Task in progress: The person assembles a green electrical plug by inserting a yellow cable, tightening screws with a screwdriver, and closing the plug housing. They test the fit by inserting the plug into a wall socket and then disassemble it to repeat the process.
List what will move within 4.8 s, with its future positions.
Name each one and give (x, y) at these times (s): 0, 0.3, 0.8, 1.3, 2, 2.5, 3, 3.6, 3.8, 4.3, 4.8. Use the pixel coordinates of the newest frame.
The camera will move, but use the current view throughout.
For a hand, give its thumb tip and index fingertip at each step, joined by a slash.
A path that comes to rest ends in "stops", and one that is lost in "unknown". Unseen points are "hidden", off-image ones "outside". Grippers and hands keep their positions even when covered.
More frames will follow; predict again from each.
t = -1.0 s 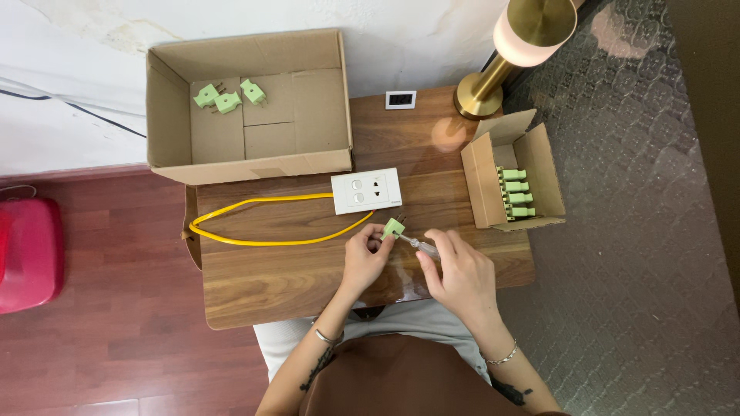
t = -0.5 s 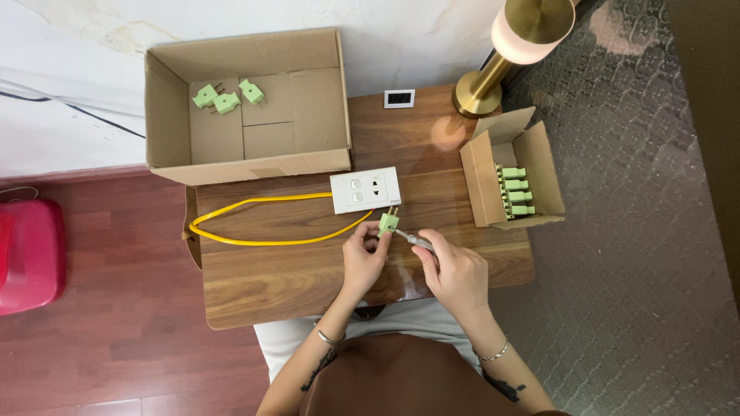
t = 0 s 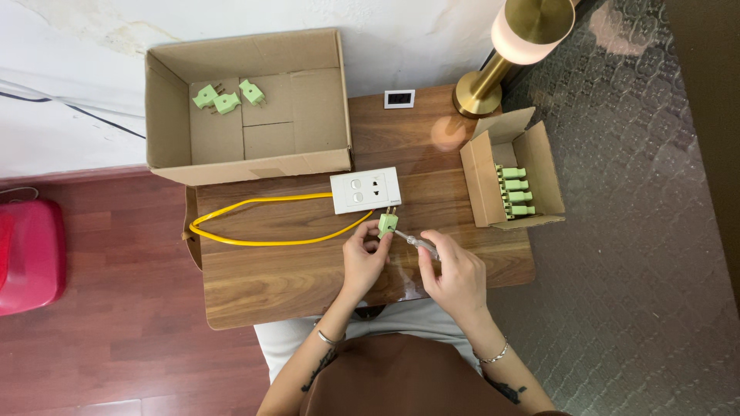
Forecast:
right hand: (421, 249)/(421, 235) (416, 252)/(420, 241) (418, 253)/(419, 240) (422, 259)/(419, 242) (416, 253)/(421, 242) (414, 254)/(418, 249) (415, 250)/(430, 250) (415, 251)/(433, 255) (417, 251)/(436, 259) (417, 254)/(421, 251) (408, 253)/(422, 252)

